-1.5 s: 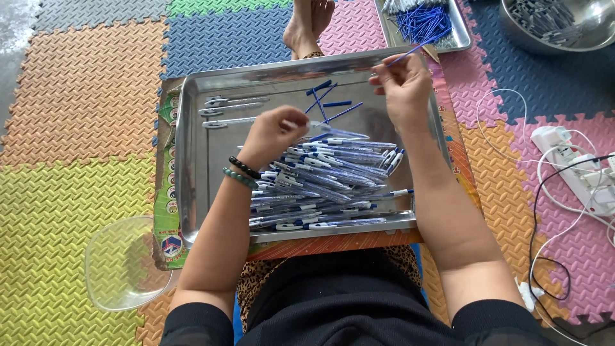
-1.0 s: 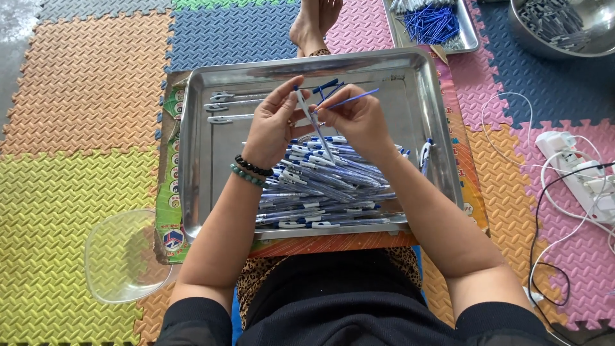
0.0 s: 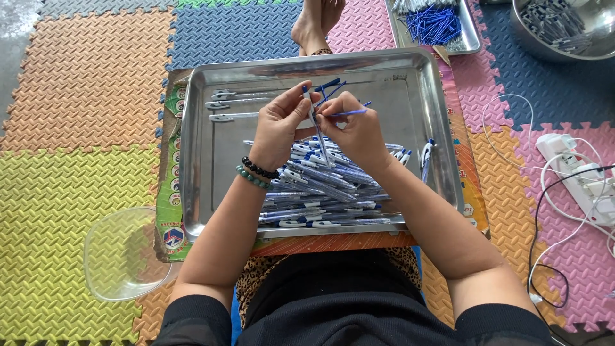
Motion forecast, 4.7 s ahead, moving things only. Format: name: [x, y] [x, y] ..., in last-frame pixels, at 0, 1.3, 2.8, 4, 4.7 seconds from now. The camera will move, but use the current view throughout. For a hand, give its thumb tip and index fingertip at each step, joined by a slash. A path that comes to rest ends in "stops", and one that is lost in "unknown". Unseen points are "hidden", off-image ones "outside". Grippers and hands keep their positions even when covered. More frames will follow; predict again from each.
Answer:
thin blue rod: [344, 113] hidden [416, 69] [449, 55] [362, 95]
clear pen with white clip: [318, 127] [315, 154] [264, 106] [248, 119] [248, 119]
clear pen with white clip: hidden hidden hidden [294, 138] [321, 118]
left hand: [305, 100]/[307, 81] [324, 127]/[326, 120] [243, 88]/[241, 90] [287, 148]/[299, 136] [323, 126]/[327, 95]
right hand: [316, 120]/[323, 114] [352, 81]/[347, 85] [400, 69]/[394, 72] [435, 53]/[439, 52] [328, 106]/[337, 100]

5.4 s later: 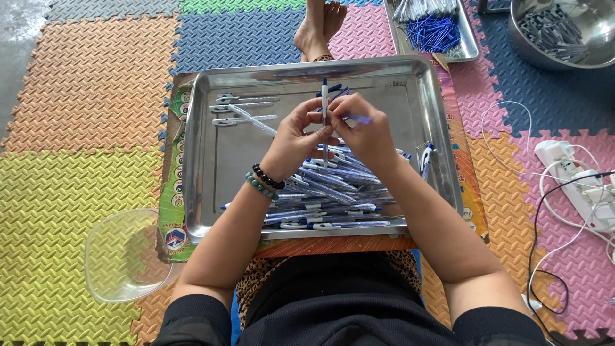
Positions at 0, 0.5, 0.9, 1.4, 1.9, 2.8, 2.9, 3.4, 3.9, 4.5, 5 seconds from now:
thin blue rod: [354, 117] [339, 104] hidden hidden hidden hidden hidden hidden hidden hidden [393, 70]
clear pen with white clip: [254, 120] [254, 120] [254, 120] [254, 120] [254, 120] [265, 128] [264, 126] [255, 116] [252, 122] stops
clear pen with white clip: [325, 121] [323, 127] [332, 139] [318, 158] [313, 143] [258, 127] [258, 126] [251, 112] [248, 131] [243, 132] [243, 132]
pen refill with blue plunger: hidden hidden hidden [376, 96] [376, 97] [382, 85] [372, 92] [341, 102] hidden hidden hidden
left hand: [330, 126]/[328, 99] [327, 127]/[329, 108] [335, 144]/[343, 124] [323, 159]/[333, 137] [317, 145]/[320, 113] [258, 133]/[259, 126] [262, 133]/[262, 124] [256, 121]/[253, 114] [246, 127]/[257, 126] [333, 161]/[334, 149] [336, 163]/[338, 154]
right hand: [330, 117]/[334, 114] [336, 122]/[350, 94] [347, 92]/[347, 102] [417, 68]/[407, 72] [418, 68]/[410, 73] [420, 60]/[418, 60] [409, 66]/[404, 69] [348, 89]/[349, 94] [350, 117]/[342, 106] [356, 98]/[354, 96] [377, 79]/[374, 78]

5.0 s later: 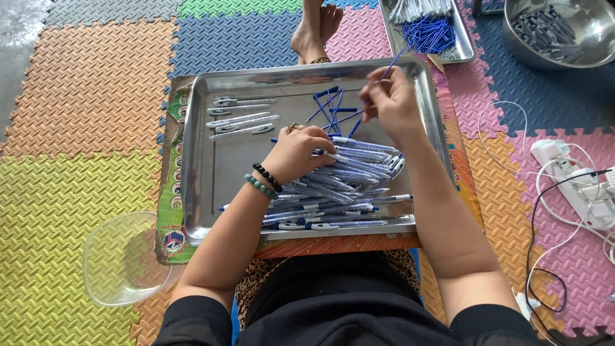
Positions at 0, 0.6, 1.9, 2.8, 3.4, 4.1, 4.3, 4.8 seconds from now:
thin blue rod: [388, 70] [352, 99] [343, 120] hidden hidden hidden hidden [335, 139]
clear pen with white clip: [344, 160] [321, 129] [318, 131] [319, 154] [304, 162] [300, 165] [304, 163] [298, 153]
left hand: [333, 163]/[335, 154] [302, 109]/[308, 96] [305, 110]/[309, 95] [319, 125]/[326, 119] [313, 132]/[323, 122] [316, 134]/[321, 128] [318, 136]/[324, 128] [312, 137]/[315, 122]
right hand: [373, 79]/[370, 78] [334, 112]/[342, 104] [317, 124]/[319, 119] [326, 106]/[329, 115] [398, 73]/[390, 77] [363, 85]/[365, 89] [324, 107]/[321, 116] [331, 113]/[326, 131]

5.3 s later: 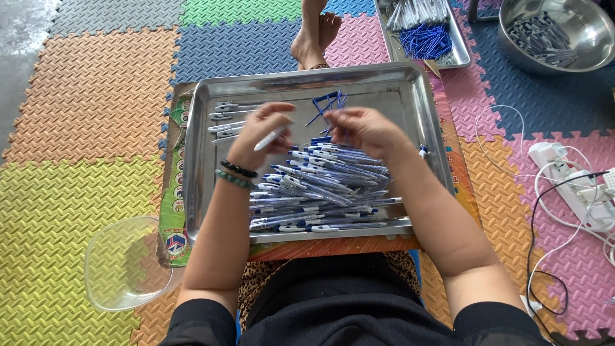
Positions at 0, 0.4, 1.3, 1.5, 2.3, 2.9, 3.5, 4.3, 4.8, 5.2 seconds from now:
thin blue rod: [380, 102] [411, 75] hidden hidden [350, 108] [349, 113] [347, 125] [339, 132] hidden hidden
clear pen with white clip: [273, 136] [249, 110] [241, 114] stops
clear pen with white clip: hidden hidden [361, 148] [342, 140] [323, 140] [322, 141] [319, 140] [318, 139] [321, 151] [319, 168]
left hand: [288, 119]/[289, 108] [223, 108]/[223, 109] [319, 131]/[317, 120] [326, 126]/[324, 121] [311, 121]/[316, 103] [311, 120]/[316, 102] [310, 120]/[314, 106] [309, 118]/[313, 108] [318, 125]/[326, 118] [326, 142]/[334, 133]
right hand: [336, 114]/[328, 114] [404, 75]/[397, 74] [352, 147]/[357, 144] [331, 140]/[335, 133] [328, 125]/[328, 118] [322, 130]/[328, 122] [321, 131]/[322, 125] [320, 132]/[318, 125] [332, 102]/[329, 108] [365, 83]/[358, 87]

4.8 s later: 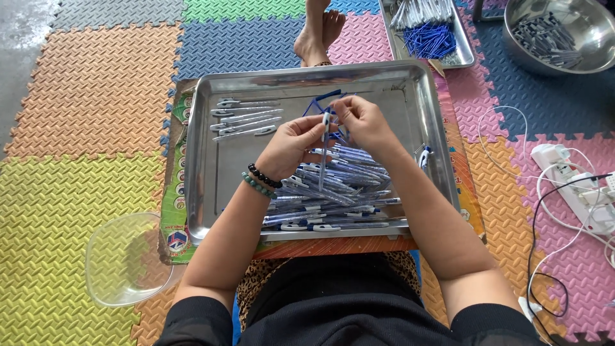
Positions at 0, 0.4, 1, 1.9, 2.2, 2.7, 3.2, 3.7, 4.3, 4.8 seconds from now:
thin blue rod: hidden hidden hidden [344, 114] [405, 81] [433, 62] [402, 73] [356, 102] [347, 111] [344, 132]
clear pen with white clip: [324, 149] [322, 167] [318, 137] [308, 162] [279, 126] [242, 134] stops
clear pen with white clip: hidden hidden hidden hidden hidden hidden [324, 157] [304, 129] [313, 132] [317, 138]
left hand: [321, 124]/[328, 116] [328, 141]/[337, 132] [315, 123]/[322, 124] [314, 127]/[324, 125] [259, 103]/[260, 107] [221, 114]/[212, 110] [295, 153]/[297, 147] [295, 108]/[302, 95] [303, 111]/[310, 97] [308, 115]/[311, 105]
right hand: [335, 101]/[331, 106] [369, 81]/[361, 86] [329, 115]/[321, 129] [356, 101]/[345, 107] [417, 74]/[411, 77] [434, 60]/[426, 66] [381, 85]/[382, 81] [326, 118]/[331, 112] [317, 125]/[323, 115] [318, 131]/[319, 126]

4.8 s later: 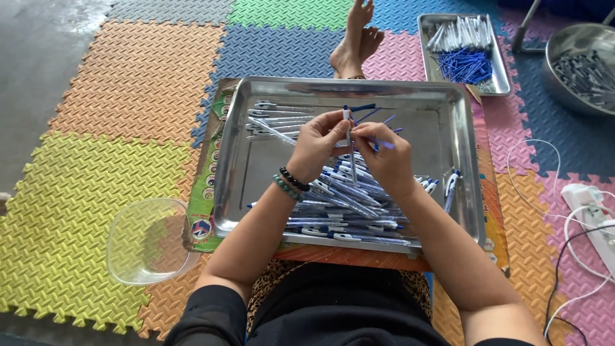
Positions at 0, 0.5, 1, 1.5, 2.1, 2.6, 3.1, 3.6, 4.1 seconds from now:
thin blue rod: [379, 141] [384, 115] hidden hidden hidden [374, 123] [455, 96] [467, 91] [452, 93]
clear pen with white clip: [350, 144] [344, 144] [354, 168] [360, 172] [365, 167] [362, 164] [287, 130] [284, 151] [284, 151]
left hand: [343, 121]/[347, 112] [341, 120]/[344, 111] [359, 140]/[363, 136] [359, 149]/[366, 144] [351, 143]/[361, 131] [349, 141]/[356, 138] [272, 100]/[264, 102] [296, 114]/[302, 113] [355, 161]/[355, 157]
right hand: [352, 137]/[354, 133] [374, 142]/[381, 111] [369, 122]/[367, 131] [404, 103]/[393, 104] [400, 105]/[400, 109] [373, 124]/[365, 130] [451, 94]/[447, 98] [459, 90]/[454, 96] [454, 88]/[452, 90]

